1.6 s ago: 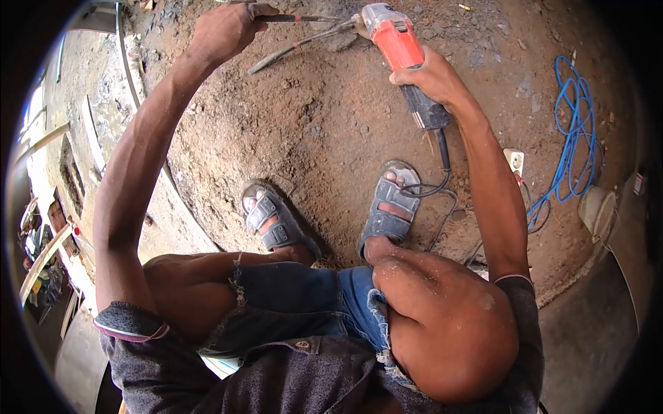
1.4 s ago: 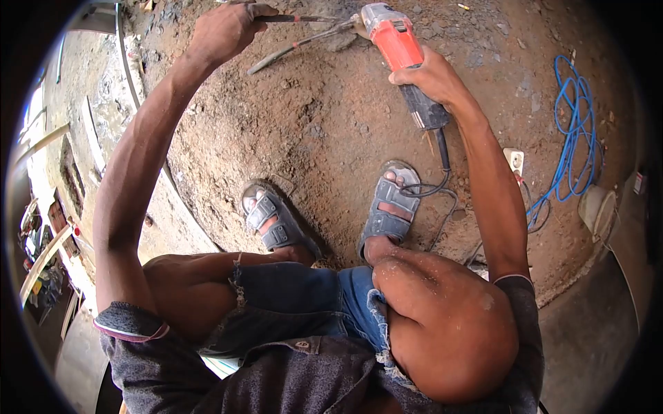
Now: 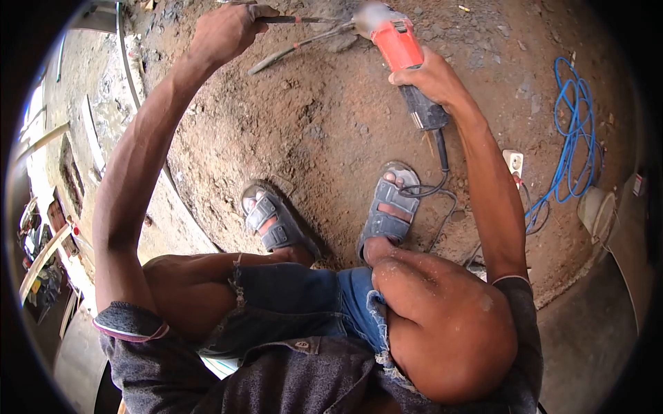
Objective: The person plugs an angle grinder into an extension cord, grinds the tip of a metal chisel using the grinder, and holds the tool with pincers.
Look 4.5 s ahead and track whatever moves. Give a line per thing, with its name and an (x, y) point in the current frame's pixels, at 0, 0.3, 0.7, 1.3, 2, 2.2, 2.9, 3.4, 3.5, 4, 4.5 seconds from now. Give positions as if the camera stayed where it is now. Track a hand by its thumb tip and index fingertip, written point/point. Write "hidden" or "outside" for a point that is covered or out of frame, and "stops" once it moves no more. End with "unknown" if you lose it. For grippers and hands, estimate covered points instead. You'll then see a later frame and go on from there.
red and black angle grinder: (404, 57) (418, 57) (404, 62) (404, 61) (427, 57) (467, 62) (491, 66) (484, 56) (483, 60) (473, 77) (493, 106)
long-handled metal pincers: (314, 29) (314, 29) (313, 30) (312, 29) (312, 29) (310, 26) (319, 23) (315, 15) stops
left hand: (261, 30)/(269, 16) (261, 29)/(269, 16) (260, 29)/(269, 16) (262, 30)/(270, 16) (259, 29)/(268, 14) (262, 10)/(268, 4) (282, 2)/outside (506, 45)/(477, 59) (497, 41)/(476, 60) (488, 78)/(480, 80) (469, 125)/(457, 112)
right hand: (394, 79)/(403, 66) (404, 76)/(411, 62) (396, 85)/(405, 71) (394, 84)/(405, 68) (412, 76)/(420, 63) (453, 78)/(455, 66) (490, 78)/(478, 66) (458, 67)/(489, 59) (459, 72)/(491, 62) (467, 103)/(486, 85) (473, 130)/(489, 122)

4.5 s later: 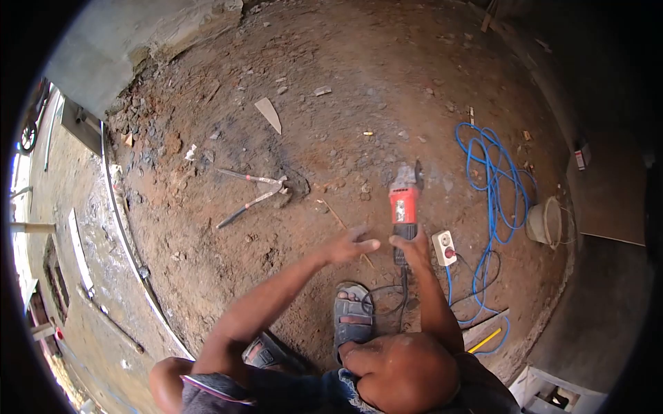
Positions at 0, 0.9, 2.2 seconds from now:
red and black angle grinder: (404, 210) (425, 200) (385, 308)
long-handled metal pincers: (260, 189) (257, 188) (159, 121)
left hand: (379, 240)/(374, 230) (245, 209)/(239, 199) (158, 182)/(202, 139)
right hand: (391, 237)/(405, 223) (406, 224)/(432, 214) (219, 183)/(229, 136)

